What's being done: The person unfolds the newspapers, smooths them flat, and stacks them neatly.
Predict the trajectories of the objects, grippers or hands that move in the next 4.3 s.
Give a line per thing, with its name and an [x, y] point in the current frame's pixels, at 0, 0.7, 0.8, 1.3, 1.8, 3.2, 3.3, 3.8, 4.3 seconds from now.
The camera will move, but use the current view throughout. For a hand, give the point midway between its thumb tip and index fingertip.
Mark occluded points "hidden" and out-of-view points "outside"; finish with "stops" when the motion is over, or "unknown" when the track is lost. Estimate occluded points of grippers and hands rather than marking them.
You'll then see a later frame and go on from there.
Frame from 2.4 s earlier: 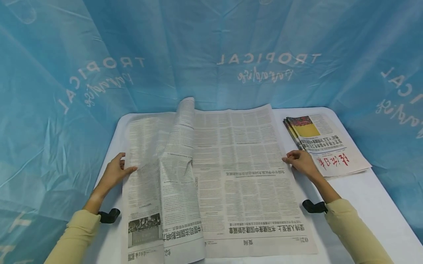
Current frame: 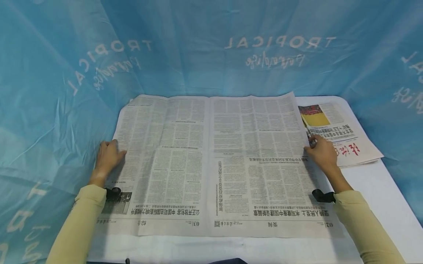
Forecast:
black-and-white newspaper spread: hidden [208, 158] [208, 159] [199, 160] stops
newspaper with red masthead and colour illustrations: [337, 133] [337, 133] [337, 133] [337, 133] [336, 132] [295, 146] [286, 148] [251, 159] [249, 165]

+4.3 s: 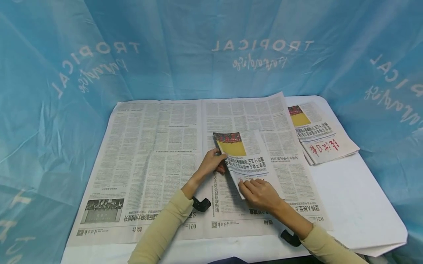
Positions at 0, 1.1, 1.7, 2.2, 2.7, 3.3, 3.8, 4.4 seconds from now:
newspaper with red masthead and colour illustrations: [243, 164] [234, 168] [227, 157] [225, 155] [223, 157] stops
left hand: [227, 154] [215, 159] [205, 149] [204, 150] [203, 149] [204, 144] [227, 145] [236, 142]
right hand: [241, 186] [251, 168] [249, 150] [248, 151] [245, 154] [244, 154] [244, 152] [239, 152]

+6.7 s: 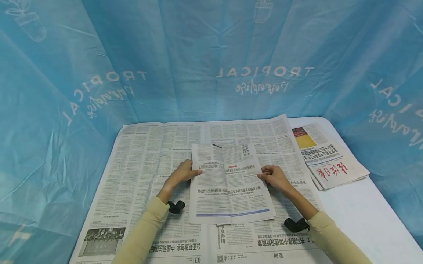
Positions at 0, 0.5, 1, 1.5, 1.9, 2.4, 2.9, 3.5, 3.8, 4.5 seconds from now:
newspaper with red masthead and colour illustrations: [229, 182] [225, 181] [222, 182] stops
left hand: [202, 170] [183, 171] [175, 170] [172, 170] [171, 170] [175, 176] stops
right hand: [259, 175] [266, 173] [270, 174] [269, 177] [272, 171] [262, 174] [263, 175] stops

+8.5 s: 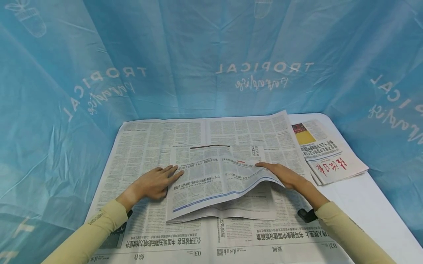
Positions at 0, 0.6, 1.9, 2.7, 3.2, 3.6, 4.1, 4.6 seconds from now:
left hand: [177, 180] [180, 179] [173, 165] [174, 167] [171, 165] [165, 157] [169, 155] [173, 161]
right hand: [261, 169] [260, 174] [262, 174] [265, 170] [272, 160] [274, 149] [270, 146] [268, 151]

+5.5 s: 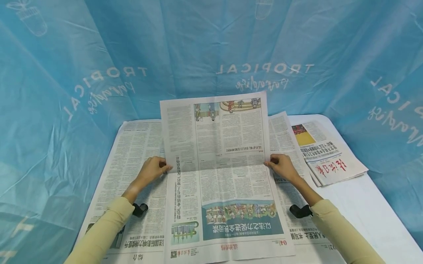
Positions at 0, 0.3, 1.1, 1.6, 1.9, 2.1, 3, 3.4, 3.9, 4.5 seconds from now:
newspaper with red masthead and colour illustrations: [219, 170] [223, 173] [221, 180] stops
left hand: [171, 170] [172, 168] [171, 168] [171, 168] [171, 167] [176, 162] [250, 153] [255, 156] [255, 157] [252, 160]
right hand: [268, 165] [269, 167] [268, 179] [273, 196] [274, 199] [274, 200] stops

